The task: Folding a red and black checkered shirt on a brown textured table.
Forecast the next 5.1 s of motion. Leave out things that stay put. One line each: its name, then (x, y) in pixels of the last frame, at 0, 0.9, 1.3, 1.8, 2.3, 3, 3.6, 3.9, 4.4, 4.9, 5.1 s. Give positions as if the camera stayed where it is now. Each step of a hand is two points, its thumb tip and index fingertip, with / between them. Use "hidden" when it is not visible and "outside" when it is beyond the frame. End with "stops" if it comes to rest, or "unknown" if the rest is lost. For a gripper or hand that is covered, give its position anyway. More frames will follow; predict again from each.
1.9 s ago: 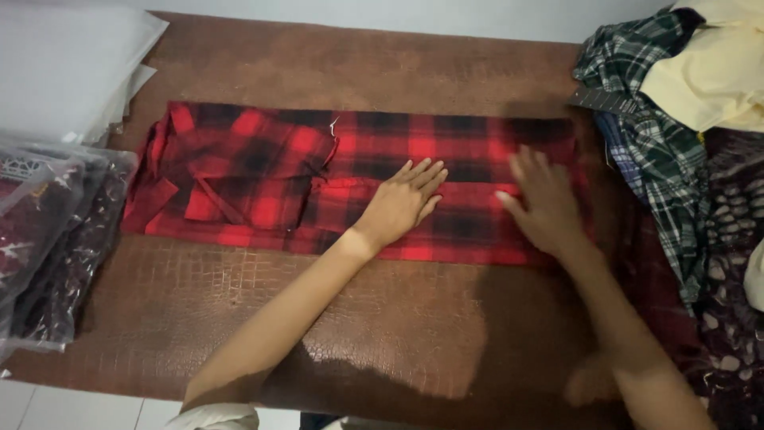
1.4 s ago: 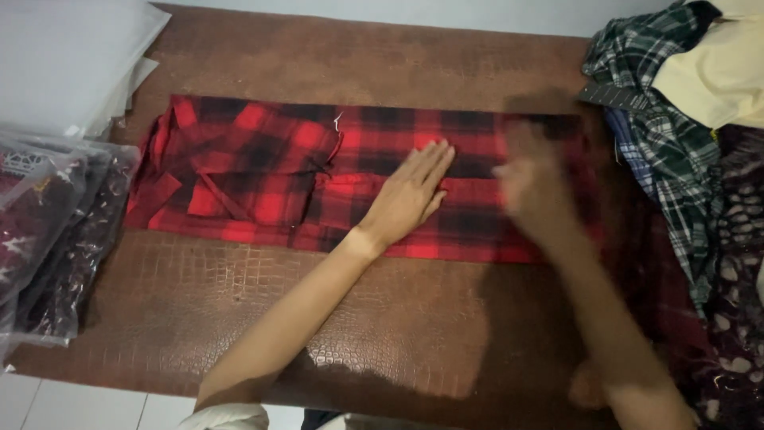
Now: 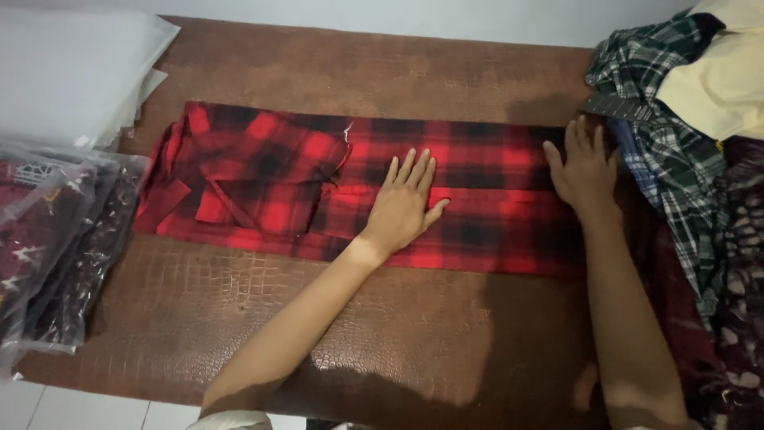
left hand: (448, 203)/(434, 162) (444, 200)/(441, 171) (371, 172)/(370, 144) (363, 191)/(348, 152) (345, 173)/(337, 150) (291, 182)/(267, 146) (369, 212)/(353, 163) (384, 223)/(371, 179) (383, 224)/(374, 182) (429, 208)/(427, 169) (429, 209)/(427, 170)
right hand: (546, 146)/(573, 123) (561, 198)/(586, 165) (449, 204)/(455, 170) (527, 213)/(544, 175) (367, 197)/(361, 153) (428, 214)/(421, 173) (408, 227)/(411, 180) (430, 237)/(431, 190) (541, 228)/(569, 196) (479, 201)/(492, 164) (554, 199)/(575, 166)

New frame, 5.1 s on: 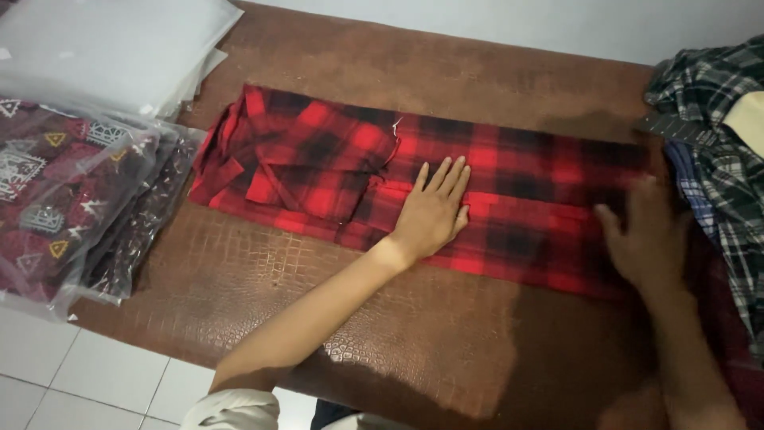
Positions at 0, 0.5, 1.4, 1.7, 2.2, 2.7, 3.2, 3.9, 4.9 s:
left hand: (467, 210)/(469, 171) (387, 119)/(374, 116) (363, 128)/(352, 99) (363, 168)/(377, 138) (377, 176)/(380, 139) (420, 195)/(425, 153) (433, 219)/(443, 170) (351, 210)/(346, 168) (326, 211)/(310, 169)
right hand: (601, 213)/(629, 180) (491, 153)/(507, 119) (571, 164)/(610, 126) (419, 176)/(427, 132) (552, 192)/(573, 161) (495, 212)/(506, 175) (565, 236)/(577, 197) (354, 202)/(354, 161) (555, 222)/(569, 188)

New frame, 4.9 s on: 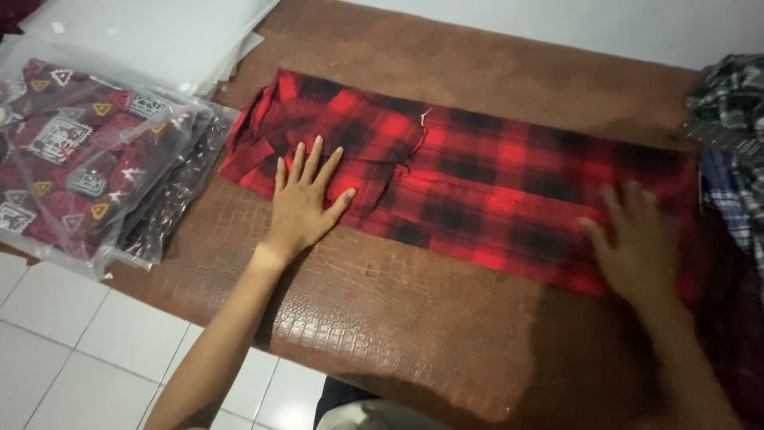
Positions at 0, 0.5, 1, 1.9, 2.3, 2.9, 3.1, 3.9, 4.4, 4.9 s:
red and black checkered shirt: (424, 177) (424, 177) (424, 177) (428, 173) (428, 178) (415, 185) (410, 185) (406, 181) (408, 177) (407, 174)
left hand: (352, 194)/(339, 150) (508, 218)/(506, 163) (506, 221)/(509, 170) (674, 311)/(670, 313) (671, 297)/(669, 293) (539, 271)/(529, 261) (509, 279)/(502, 266) (483, 169)/(464, 171) (515, 119)/(511, 118) (521, 110)/(517, 110)
right hand: (587, 225)/(606, 191) (518, 204)/(529, 166) (669, 219)/(696, 193) (675, 157)/(716, 157) (676, 159)/(709, 158) (578, 113)/(577, 117) (524, 118)/(538, 114) (589, 147)/(596, 135) (518, 289)/(522, 239) (510, 272)/(510, 248)

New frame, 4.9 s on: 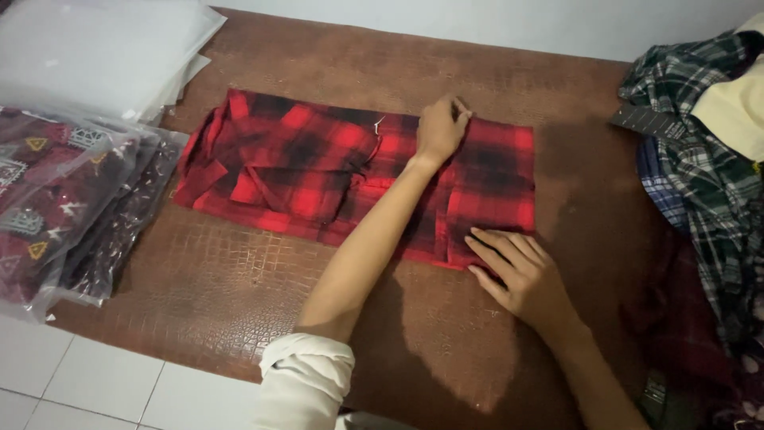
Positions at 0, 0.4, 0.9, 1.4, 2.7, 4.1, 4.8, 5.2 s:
red and black checkered shirt: (365, 182) (366, 177) (367, 176) (366, 181) (362, 185) (391, 196) stops
left hand: (469, 113)/(465, 114) (473, 120)/(471, 112) (468, 109)/(464, 101) (513, 223)/(507, 173) (503, 273)/(495, 283) (504, 141)/(499, 124) (498, 139)/(491, 131) (486, 126)/(487, 127)
right hand: (470, 266)/(467, 243) (458, 258)/(469, 251) (454, 264)/(454, 249) (520, 166)/(521, 142) (460, 133)/(457, 124) (504, 176)/(499, 171) (522, 144)/(531, 143) (527, 139)/(534, 143)

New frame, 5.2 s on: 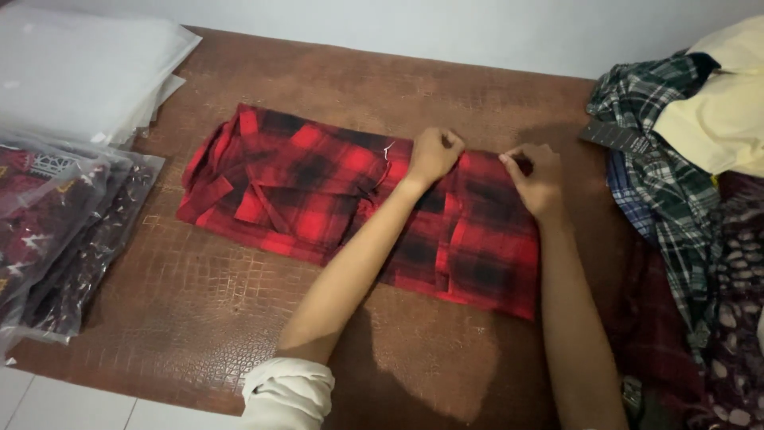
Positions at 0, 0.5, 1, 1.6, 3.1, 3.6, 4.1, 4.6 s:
left hand: (461, 143)/(461, 144) (459, 157)/(464, 151) (461, 151)/(467, 142) (475, 150)/(462, 147) (519, 228)/(521, 220) (508, 286)/(503, 219) (508, 282)/(498, 217) (510, 283)/(493, 215)
right hand: (499, 154)/(506, 157) (502, 159)/(506, 162) (502, 158)/(506, 160) (501, 155)/(505, 159) (529, 152)/(524, 142) (487, 164)/(485, 152) (476, 175)/(462, 153) (465, 173)/(455, 147)

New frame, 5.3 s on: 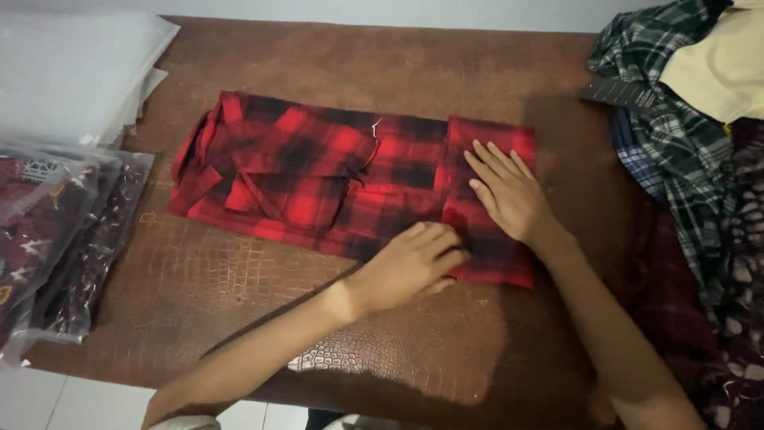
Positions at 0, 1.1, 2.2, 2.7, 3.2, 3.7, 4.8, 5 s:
red and black checkered shirt: (362, 186) (359, 190) (359, 193) (358, 196) (356, 195) stops
left hand: (457, 283)/(459, 258) (478, 124)/(468, 112) (467, 127)/(460, 123) (448, 130)/(439, 125) (453, 131)/(445, 127) (463, 265)/(470, 227) (458, 252)/(451, 206) (452, 224)/(446, 203)
right hand: (474, 183)/(464, 155) (490, 134)/(500, 128) (501, 130)/(511, 131) (501, 139)/(508, 135) (501, 142)/(506, 141) (525, 122)/(532, 121) (469, 203)/(466, 168) (468, 193)/(462, 163)

